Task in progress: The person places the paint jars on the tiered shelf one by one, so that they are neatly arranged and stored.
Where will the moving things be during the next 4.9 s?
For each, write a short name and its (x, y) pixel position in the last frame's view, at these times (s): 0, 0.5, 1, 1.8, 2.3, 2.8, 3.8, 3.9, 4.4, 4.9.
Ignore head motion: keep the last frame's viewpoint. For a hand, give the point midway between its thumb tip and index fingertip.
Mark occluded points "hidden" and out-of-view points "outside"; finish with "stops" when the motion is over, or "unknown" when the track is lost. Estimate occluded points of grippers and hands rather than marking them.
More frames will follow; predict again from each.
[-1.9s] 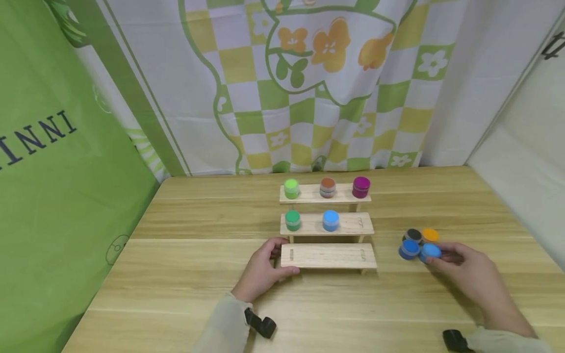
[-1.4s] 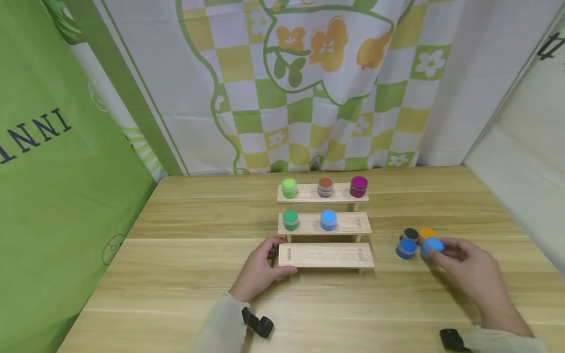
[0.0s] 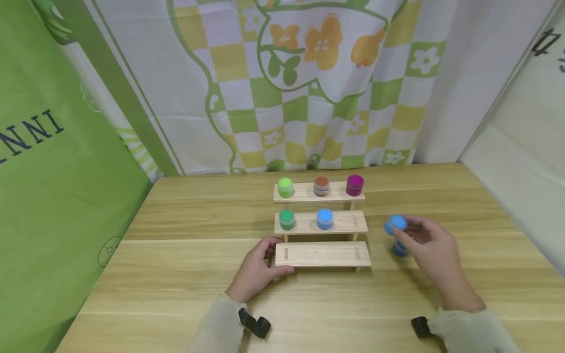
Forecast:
light blue paint jar: (395, 226) (384, 223) (367, 218) (357, 218) stops
right hand: (399, 224) (386, 220) (371, 216) (361, 215) (363, 216) (381, 213) (413, 216) (415, 216) (420, 223) (420, 228)

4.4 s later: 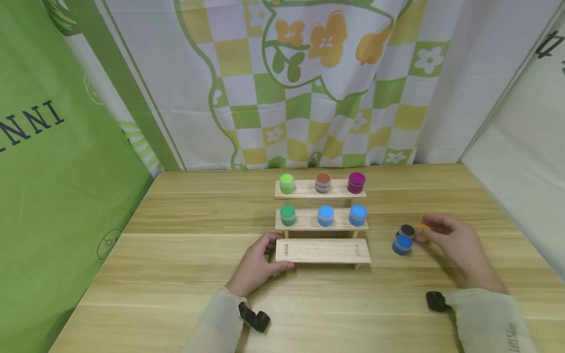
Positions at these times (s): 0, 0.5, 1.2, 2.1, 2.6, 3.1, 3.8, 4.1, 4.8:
orange paint jar: (422, 232) (423, 233) (426, 227) (411, 224) (394, 231) (375, 243) (348, 253) (340, 251) (323, 250)
right hand: (420, 222) (420, 227) (424, 223) (410, 220) (393, 227) (375, 240) (350, 251) (342, 250) (324, 249)

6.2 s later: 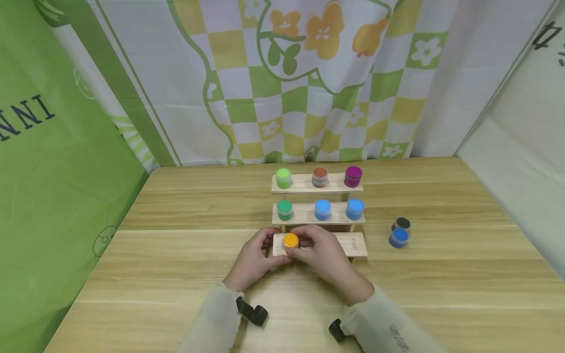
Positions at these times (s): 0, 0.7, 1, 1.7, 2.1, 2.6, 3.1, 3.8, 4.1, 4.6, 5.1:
right hand: (293, 242) (287, 240) (288, 241) (289, 241) (292, 242) (301, 241) (315, 242) (332, 242) (340, 243) (351, 242) (369, 235)

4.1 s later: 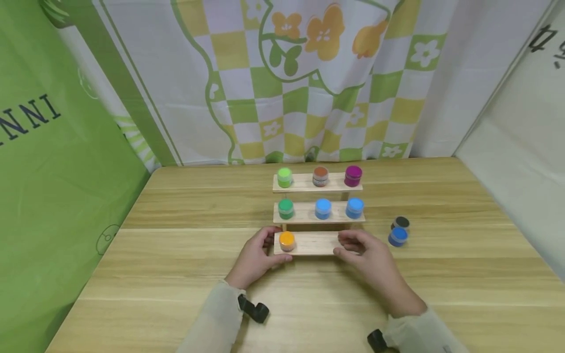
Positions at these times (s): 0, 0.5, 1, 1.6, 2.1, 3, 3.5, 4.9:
dark blue paint jar: (398, 236) (398, 236) (398, 236) (398, 236) (398, 236) (394, 238) (389, 237) (359, 240)
right hand: (340, 241) (351, 240) (368, 233) (393, 223) (401, 224) (394, 230) (391, 229) (359, 236)

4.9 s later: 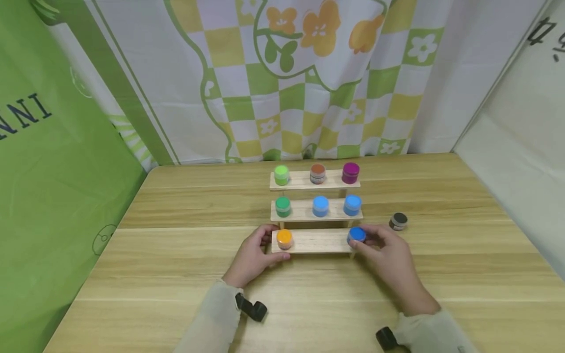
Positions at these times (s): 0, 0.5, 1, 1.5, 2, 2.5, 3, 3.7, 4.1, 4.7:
dark blue paint jar: (357, 237) (346, 235) (337, 235) (328, 235) (323, 236) stops
right hand: (357, 233) (348, 232) (339, 233) (330, 234) (325, 236) (325, 235) (324, 236) (326, 236) (334, 236) (349, 234)

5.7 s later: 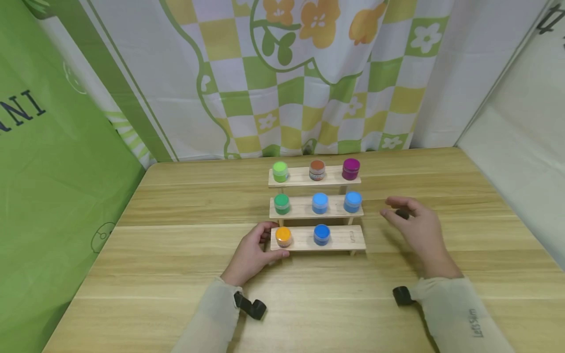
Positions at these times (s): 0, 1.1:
right hand: (387, 203) (400, 209)

